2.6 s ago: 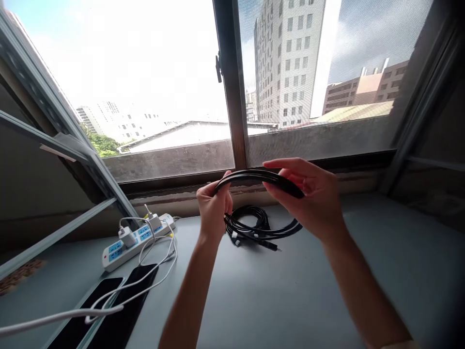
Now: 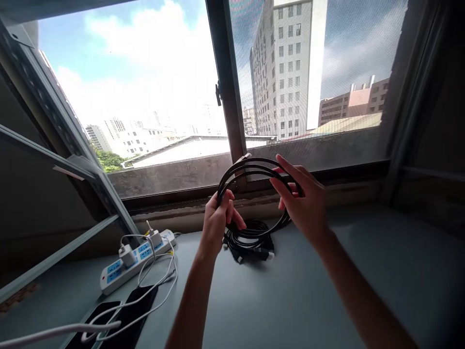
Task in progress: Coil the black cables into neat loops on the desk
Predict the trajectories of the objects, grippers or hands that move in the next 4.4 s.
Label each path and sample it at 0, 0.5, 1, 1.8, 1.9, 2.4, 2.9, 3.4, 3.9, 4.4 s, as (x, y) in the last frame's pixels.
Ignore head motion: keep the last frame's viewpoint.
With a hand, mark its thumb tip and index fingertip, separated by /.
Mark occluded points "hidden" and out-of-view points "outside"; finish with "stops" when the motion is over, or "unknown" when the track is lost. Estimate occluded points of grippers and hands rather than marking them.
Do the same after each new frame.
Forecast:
coiled black HDMI cable: (256, 197) (260, 199) (257, 205) (260, 211) (260, 211) (253, 222) (254, 231) (251, 231) (254, 224) (249, 217)
left hand: (233, 189)/(234, 199) (239, 192)/(241, 199) (231, 188)/(235, 203) (242, 191)/(244, 202) (243, 191)/(243, 205) (243, 196)/(241, 210) (247, 199)/(234, 222) (235, 190)/(227, 216) (238, 193)/(242, 207) (232, 201)/(234, 210)
right hand: (274, 182)/(277, 158) (275, 179)/(273, 162) (271, 181)/(264, 172) (266, 184)/(261, 179) (264, 185)/(261, 180) (251, 197)/(252, 191) (247, 210)/(265, 225) (246, 208)/(238, 194) (256, 191)/(251, 187) (259, 199)/(255, 191)

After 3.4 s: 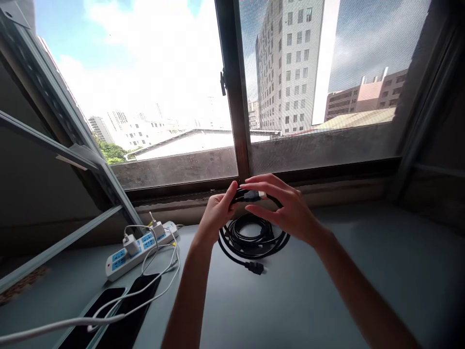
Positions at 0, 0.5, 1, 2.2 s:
coiled black HDMI cable: (254, 225) (258, 218) (251, 211) (255, 227)
left hand: (239, 183)/(230, 209) (242, 186)/(246, 200) (235, 194)/(236, 203) (238, 225)/(235, 216)
right hand: (251, 201)/(243, 187) (260, 185)/(255, 180) (262, 194)/(258, 185) (258, 216)/(258, 212)

